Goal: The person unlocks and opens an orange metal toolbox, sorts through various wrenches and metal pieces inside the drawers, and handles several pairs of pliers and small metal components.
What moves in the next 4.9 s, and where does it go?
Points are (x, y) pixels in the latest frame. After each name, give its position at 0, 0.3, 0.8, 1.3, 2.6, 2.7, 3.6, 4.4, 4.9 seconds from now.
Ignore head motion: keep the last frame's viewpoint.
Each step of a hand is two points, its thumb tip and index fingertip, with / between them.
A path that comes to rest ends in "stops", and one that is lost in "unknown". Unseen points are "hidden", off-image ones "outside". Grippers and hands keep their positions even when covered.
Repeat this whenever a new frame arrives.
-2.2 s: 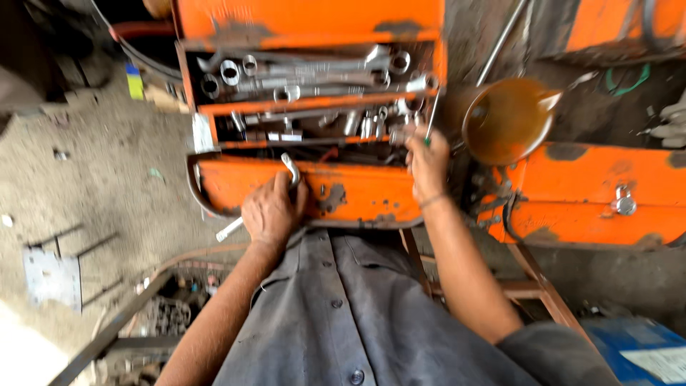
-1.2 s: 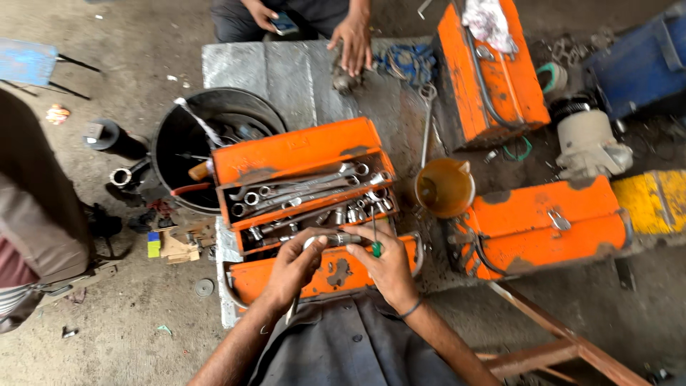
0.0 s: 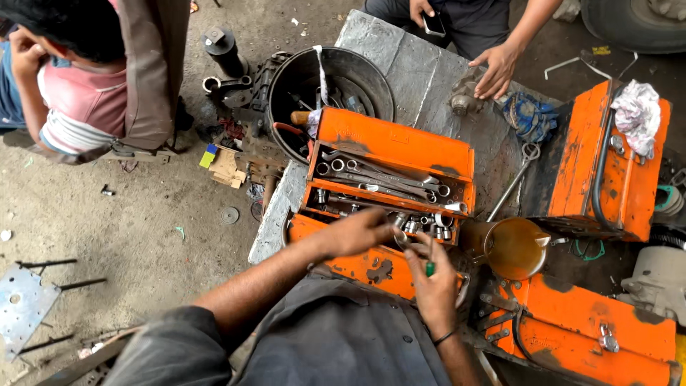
L-shaped steel socket handle: (370, 228) (338, 149) (371, 212) (344, 246) (354, 245) (355, 246) (356, 239) (365, 141) (370, 133)
green-handled screwdriver: (430, 264) (458, 299) (456, 300) (419, 238) (424, 256) (426, 254) (422, 251) (420, 261) (382, 195)
short chrome socket adapter: (399, 236) (357, 142) (412, 208) (377, 235) (395, 243) (397, 243) (395, 235) hidden hidden
left hand: (397, 229)/(388, 224) (358, 142)/(353, 140) (406, 204)/(406, 211) (369, 229)/(363, 236) (391, 232)/(387, 241) (393, 232)/(387, 242) (401, 231)/(400, 237) (385, 144)/(385, 143) (385, 203)/(381, 209)
right hand: (411, 255)/(418, 238) (443, 285)/(439, 283) (436, 293)/(436, 290) (411, 240)/(417, 239) (401, 250)/(404, 240) (404, 250)/(407, 238) (404, 245)/(404, 228) (406, 277)/(412, 249) (411, 262)/(407, 246)

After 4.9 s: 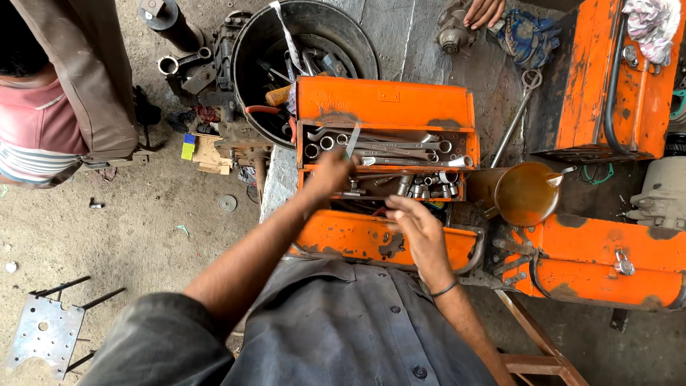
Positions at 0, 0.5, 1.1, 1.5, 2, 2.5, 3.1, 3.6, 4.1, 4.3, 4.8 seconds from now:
orange cantilever toolbox with wrenches: (386, 174) (386, 174) (386, 174) (386, 174) (402, 204) (411, 239) (395, 230) (381, 189) stops
green-handled screwdriver: (348, 153) (322, 62) stops
left hand: (358, 156)/(356, 163) (298, 86)/(297, 68) (310, 73)/(300, 82) (337, 103)/(336, 96) (372, 140)/(392, 141) (361, 186)/(391, 191) (375, 211)/(372, 188) (354, 189)/(354, 187) (353, 205)/(358, 183) (357, 182)/(350, 179) (341, 168)/(332, 170)
right hand: (398, 213)/(391, 197) (408, 232)/(400, 225) (412, 240)/(405, 233) (413, 253)/(407, 247) (415, 264)/(410, 258) (421, 271)/(415, 267) (410, 264)/(405, 261) (403, 231)/(399, 229) (389, 205)/(382, 204) (381, 199)/(375, 200) (365, 120)/(361, 120)

